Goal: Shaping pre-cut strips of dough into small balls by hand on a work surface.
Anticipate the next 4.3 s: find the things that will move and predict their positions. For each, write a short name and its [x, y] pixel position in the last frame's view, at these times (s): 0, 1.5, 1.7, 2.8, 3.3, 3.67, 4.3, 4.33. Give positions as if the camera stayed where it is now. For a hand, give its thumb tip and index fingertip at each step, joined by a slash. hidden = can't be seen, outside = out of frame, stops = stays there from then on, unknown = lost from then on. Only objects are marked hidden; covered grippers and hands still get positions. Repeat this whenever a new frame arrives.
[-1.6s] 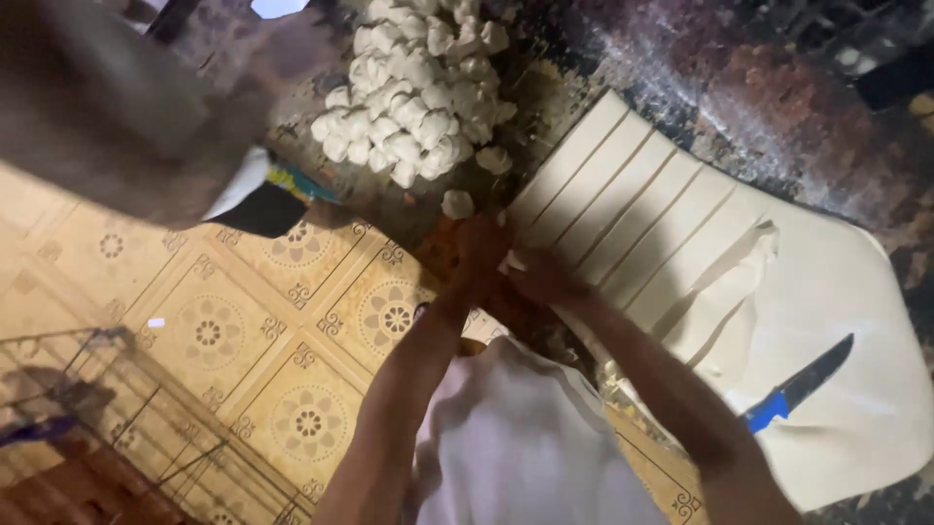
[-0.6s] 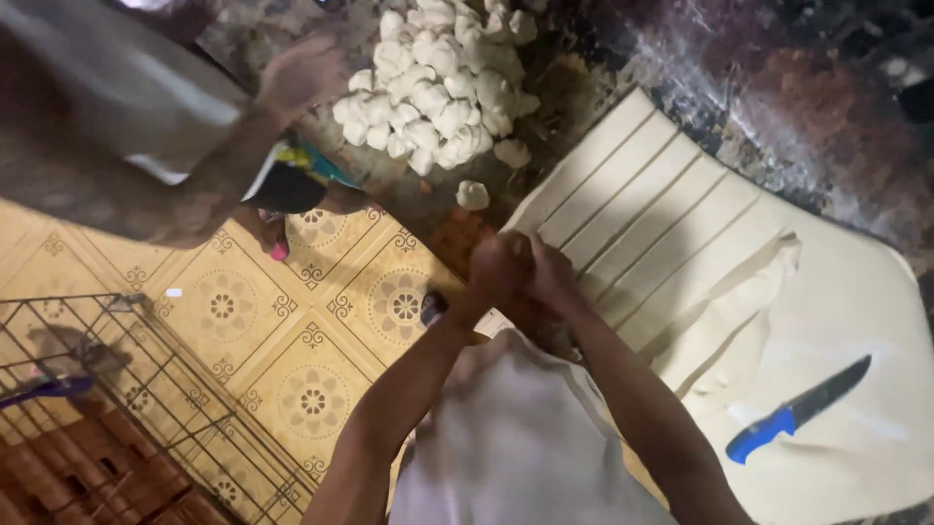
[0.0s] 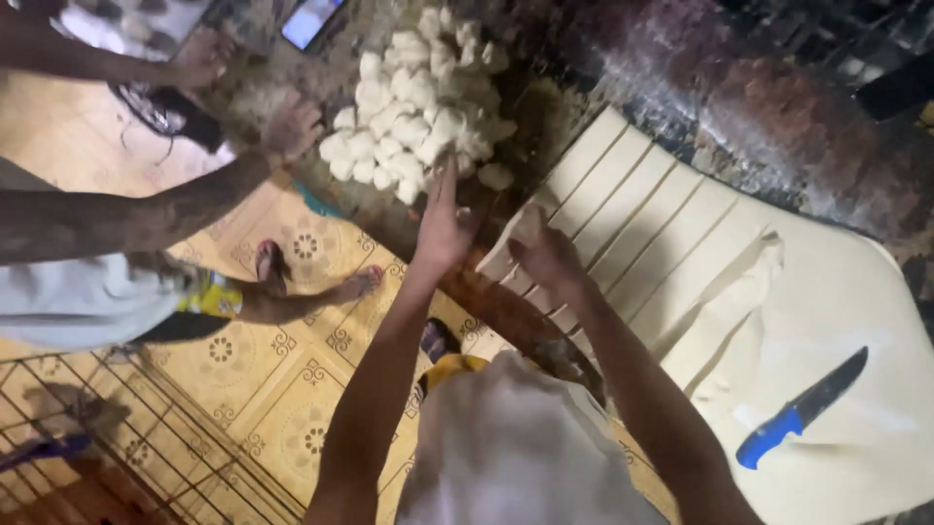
short dough strip: [508, 248] [480, 268] [487, 285] [400, 311] [599, 341] hidden hidden hidden
long dough strip: [718, 309] [718, 309] [718, 309] [718, 309] [718, 309] [721, 320] [594, 325] [579, 322]
left hand: [484, 210]/[456, 167] [475, 208]/[452, 182] [492, 260]/[476, 224] [460, 191]/[428, 153] [461, 208]/[472, 189] [767, 288]/[790, 286] [559, 286]/[561, 299] [519, 289]/[526, 294]
right hand: [501, 253]/[514, 233] [453, 292]/[474, 264] [481, 276]/[477, 265] [416, 300]/[439, 288] [590, 346]/[603, 338] [657, 381]/[685, 374] [646, 372]/[721, 358] [644, 373]/[713, 357]

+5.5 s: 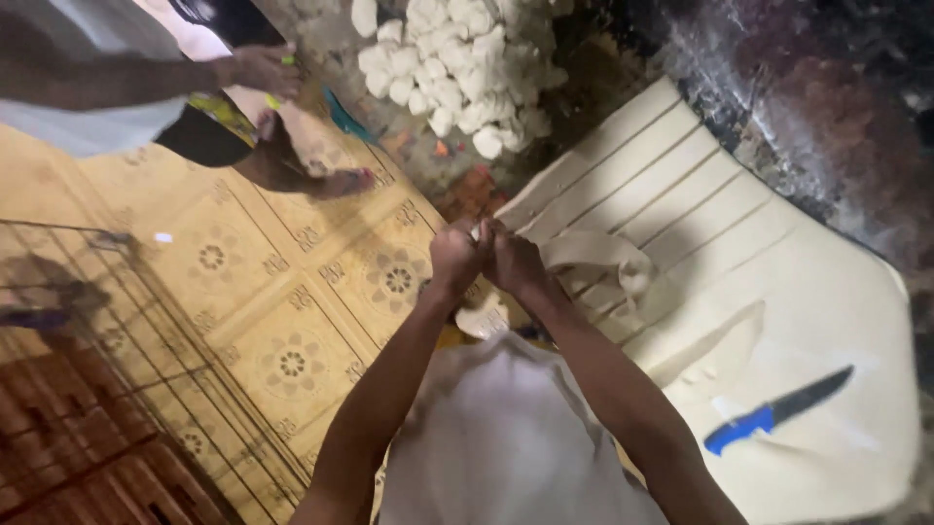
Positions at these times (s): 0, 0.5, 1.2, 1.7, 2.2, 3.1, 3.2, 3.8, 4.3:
long dough strip: [581, 251] [573, 257] [586, 261] [587, 265] [590, 257] [600, 282] [610, 283] [611, 283] [554, 285]
small dough ball: hidden hidden [493, 229] [470, 175] [471, 168] stops
left hand: [490, 223]/[477, 239] [476, 201]/[459, 192] [497, 219]/[491, 231] [493, 196]/[468, 175] [523, 231]/[517, 228] [507, 261]/[508, 254] [503, 258]/[504, 250] [554, 234]/[541, 232] [539, 230]/[528, 193]
right hand: [480, 244]/[488, 241] [441, 278]/[471, 263] [494, 243]/[502, 244] [483, 242]/[492, 228] [517, 267]/[520, 240] [506, 270]/[517, 253] [514, 277]/[543, 270] [542, 251]/[553, 254] [517, 226]/[535, 204]

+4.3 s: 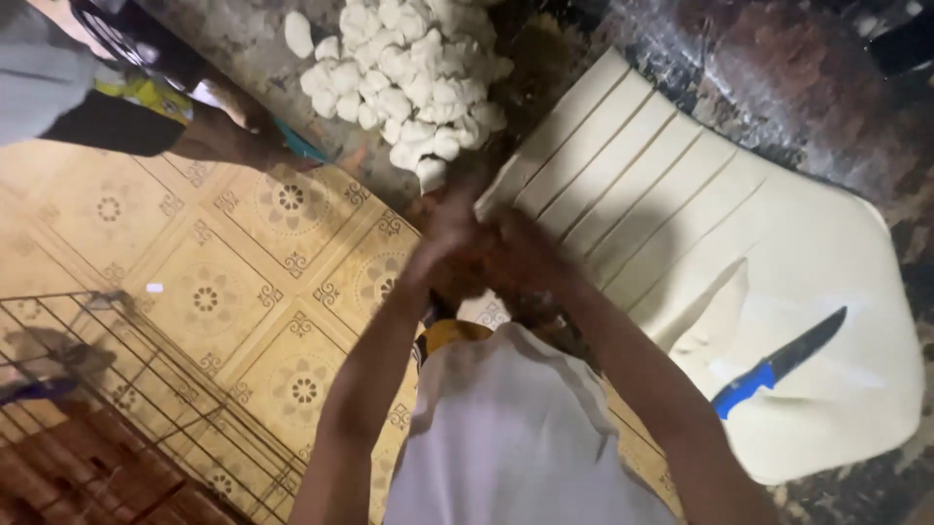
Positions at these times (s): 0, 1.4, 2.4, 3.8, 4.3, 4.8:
long dough strip: [533, 277] [519, 275] [498, 261] [526, 258] [517, 258] [527, 248]
left hand: [507, 225]/[491, 190] [497, 224]/[494, 213] [510, 187]/[497, 184] [520, 218]/[514, 224] [504, 237]/[491, 225] [534, 215]/[527, 224]
right hand: [481, 227]/[497, 201] [491, 220]/[489, 213] [490, 273]/[497, 265] [511, 272]/[528, 264] [513, 270]/[529, 223] [525, 257]/[532, 246]

